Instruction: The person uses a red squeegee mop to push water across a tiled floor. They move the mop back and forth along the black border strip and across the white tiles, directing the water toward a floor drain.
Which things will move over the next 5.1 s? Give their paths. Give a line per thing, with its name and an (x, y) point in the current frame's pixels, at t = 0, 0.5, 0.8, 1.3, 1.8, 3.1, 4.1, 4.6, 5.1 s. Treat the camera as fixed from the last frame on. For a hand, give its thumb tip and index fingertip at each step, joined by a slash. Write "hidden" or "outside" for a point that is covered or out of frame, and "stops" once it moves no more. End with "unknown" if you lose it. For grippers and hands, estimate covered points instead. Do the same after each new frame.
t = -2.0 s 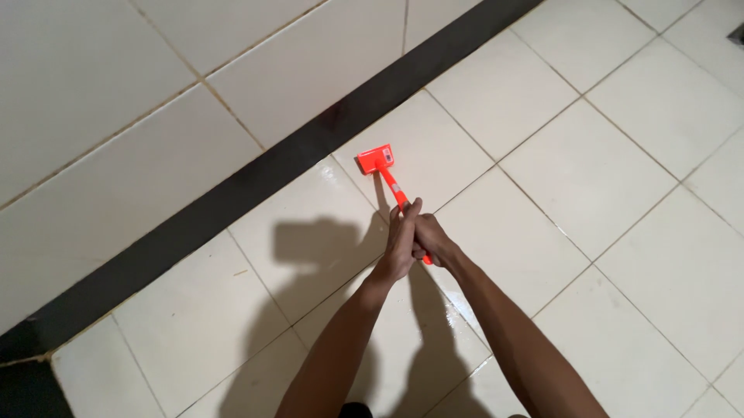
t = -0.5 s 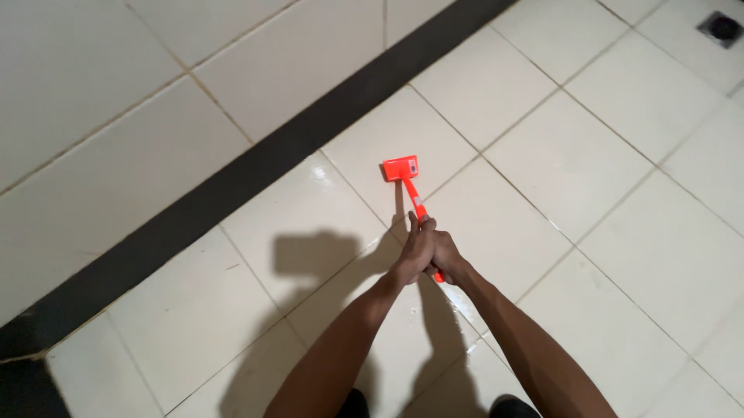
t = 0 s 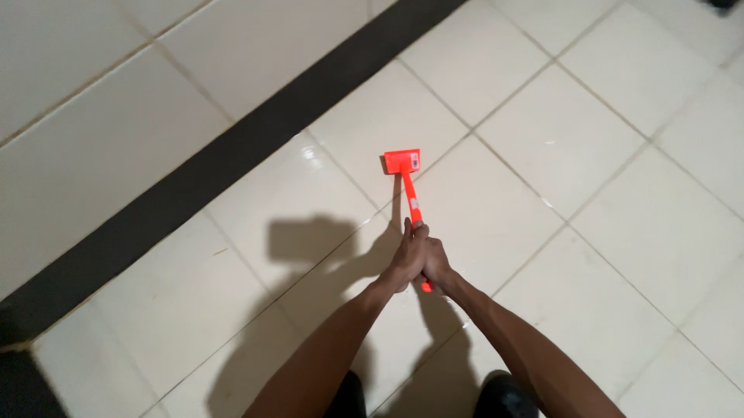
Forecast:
red squeegee mop: (412, 195) (367, 215) (431, 212) (472, 209) (379, 186) (361, 160) (420, 116) (475, 107) (535, 113)
left hand: (424, 226)/(424, 226) (386, 242)/(385, 243) (448, 241)/(448, 246) (480, 237)/(477, 241) (391, 212)/(376, 197) (376, 194)/(383, 200) (446, 133)/(447, 155) (502, 123)/(505, 140) (559, 138)/(549, 155)
right hand: (416, 231)/(410, 252) (384, 247)/(383, 273) (440, 246)/(432, 271) (472, 246)/(459, 262) (384, 222)/(378, 237) (369, 188)/(358, 212) (426, 128)/(416, 151) (475, 134)/(466, 141) (537, 140)/(527, 165)

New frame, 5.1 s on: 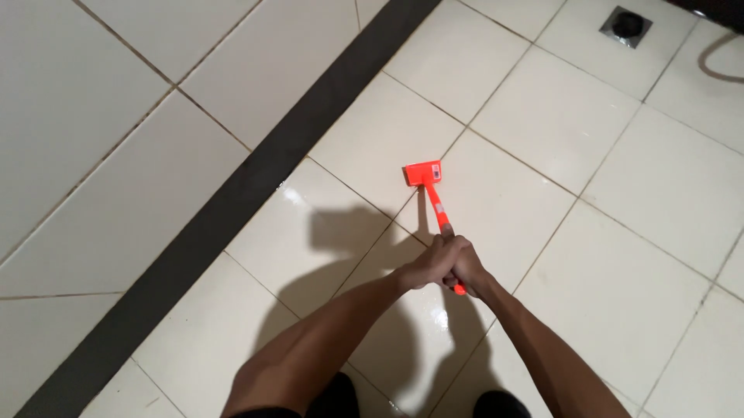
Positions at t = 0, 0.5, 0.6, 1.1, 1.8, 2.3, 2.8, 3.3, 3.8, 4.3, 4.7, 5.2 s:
red squeegee mop: (437, 204) (389, 227) (390, 230) (419, 217) (440, 151) (406, 170) (439, 172) (340, 182) (407, 186) (404, 187) (345, 201) (432, 182)
left hand: (461, 236)/(459, 249) (409, 268)/(410, 269) (414, 269)/(414, 271) (432, 254)/(433, 258) (445, 186)/(443, 193) (421, 202)/(423, 211) (452, 203)/(446, 214) (361, 210)/(368, 226) (423, 217)/(427, 228) (420, 218)/(425, 231) (367, 230)/(371, 242) (449, 213)/(453, 232)
right hand: (447, 228)/(443, 256) (400, 258)/(398, 285) (403, 262)/(398, 288) (424, 245)/(416, 270) (440, 177)/(426, 202) (410, 203)/(408, 220) (439, 204)/(437, 221) (351, 215)/(354, 229) (418, 217)/(417, 236) (412, 220)/(410, 237) (364, 240)/(359, 249) (438, 209)/(436, 233)

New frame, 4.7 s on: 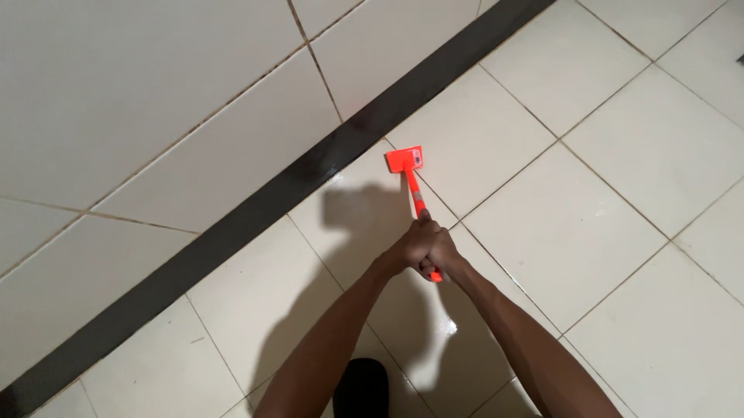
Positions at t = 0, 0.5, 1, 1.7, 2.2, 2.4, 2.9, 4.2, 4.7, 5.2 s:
red squeegee mop: (416, 192) (513, 190) (451, 164) (478, 163) (539, 167) (488, 155) (448, 147) (485, 104) (470, 121) (464, 153)
left hand: (435, 226)/(435, 239) (527, 227)/(524, 247) (467, 196)/(468, 212) (492, 197)/(492, 213) (549, 201)/(541, 210) (501, 189)/(503, 200) (463, 179)/(463, 198) (497, 144)/(481, 148) (483, 158)/(473, 167) (485, 188)/(478, 194)
right hand: (425, 235)/(418, 242) (513, 220)/(505, 245) (452, 202)/(449, 216) (478, 193)/(474, 217) (542, 192)/(524, 221) (490, 183)/(480, 208) (456, 172)/(447, 201) (492, 125)/(474, 154) (477, 143)/(462, 171) (471, 185)/(464, 205)

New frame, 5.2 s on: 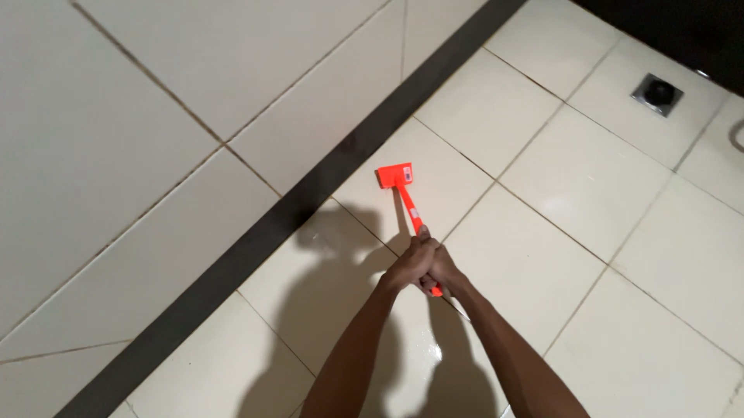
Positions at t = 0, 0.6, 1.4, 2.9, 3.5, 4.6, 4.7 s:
red squeegee mop: (410, 207) (464, 184) (416, 225) (459, 217) (359, 220) (427, 292) (431, 294)
left hand: (435, 241)/(430, 245) (480, 219)/(472, 230) (435, 261)/(432, 268) (476, 255)/(473, 263) (381, 250)/(386, 266) (446, 337)/(434, 340) (451, 338)/(447, 349)
right hand: (421, 239)/(418, 258) (473, 207)/(459, 234) (430, 250)/(424, 277) (472, 240)/(458, 271) (371, 249)/(369, 271) (440, 327)/(428, 366) (444, 325)/(433, 363)

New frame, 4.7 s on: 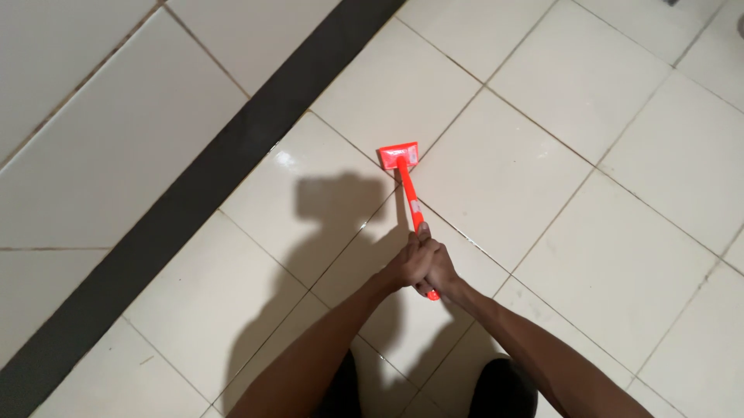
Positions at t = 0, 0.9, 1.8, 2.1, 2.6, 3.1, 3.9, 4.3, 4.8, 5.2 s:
red squeegee mop: (413, 199) (443, 159) (571, 211) (576, 228) (474, 138) (508, 159) (518, 164) (472, 141) (582, 227) (542, 221)
left hand: (434, 240)/(430, 253) (455, 196)/(453, 207) (573, 259)/(552, 247) (566, 274)/(553, 269) (477, 162)/(478, 185) (509, 191)/(507, 207) (521, 195)/(514, 211) (479, 171)/(475, 188) (582, 264)/(571, 276) (537, 260)/(529, 270)
right hand: (425, 225)/(415, 262) (450, 183)/(434, 215) (570, 243)/(536, 260) (569, 257)/(533, 272) (467, 166)/(446, 189) (503, 186)/(477, 207) (510, 190)/(485, 211) (467, 173)/(448, 190) (576, 255)/(542, 268) (534, 247)/(501, 260)

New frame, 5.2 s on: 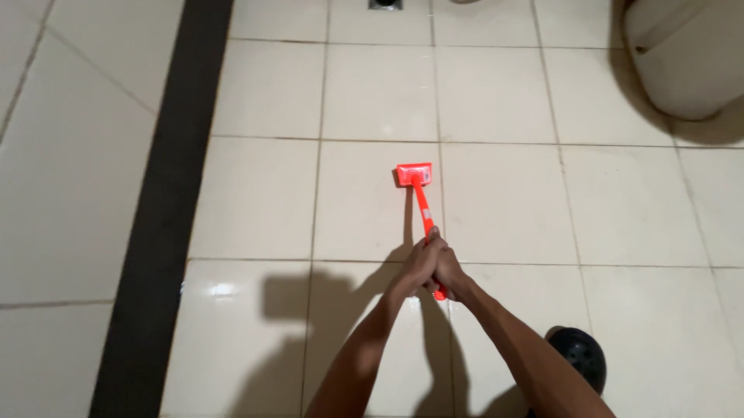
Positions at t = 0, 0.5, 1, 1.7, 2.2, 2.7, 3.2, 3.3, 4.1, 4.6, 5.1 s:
red squeegee mop: (424, 208) (314, 228) (360, 216) (448, 220) (432, 237) (382, 243) (349, 284) (354, 275) (434, 288) (339, 291) (429, 287)
left hand: (441, 240)/(444, 251) (338, 253)/(347, 263) (385, 243)/(393, 254) (464, 255)/(467, 269) (451, 273)/(453, 286) (405, 276)/(412, 288) (369, 315)/(375, 314) (379, 309)/(385, 309) (442, 323)/(446, 332) (346, 323)/(360, 329) (445, 322)/(448, 329)
right hand: (434, 231)/(422, 258) (330, 246)/(326, 275) (377, 237)/(372, 263) (461, 242)/(445, 272) (446, 264)/(430, 291) (395, 278)/(393, 298) (363, 308)/(361, 333) (374, 306)/(369, 326) (435, 322)/(425, 336) (350, 323)/(345, 341) (437, 322)/(428, 335)

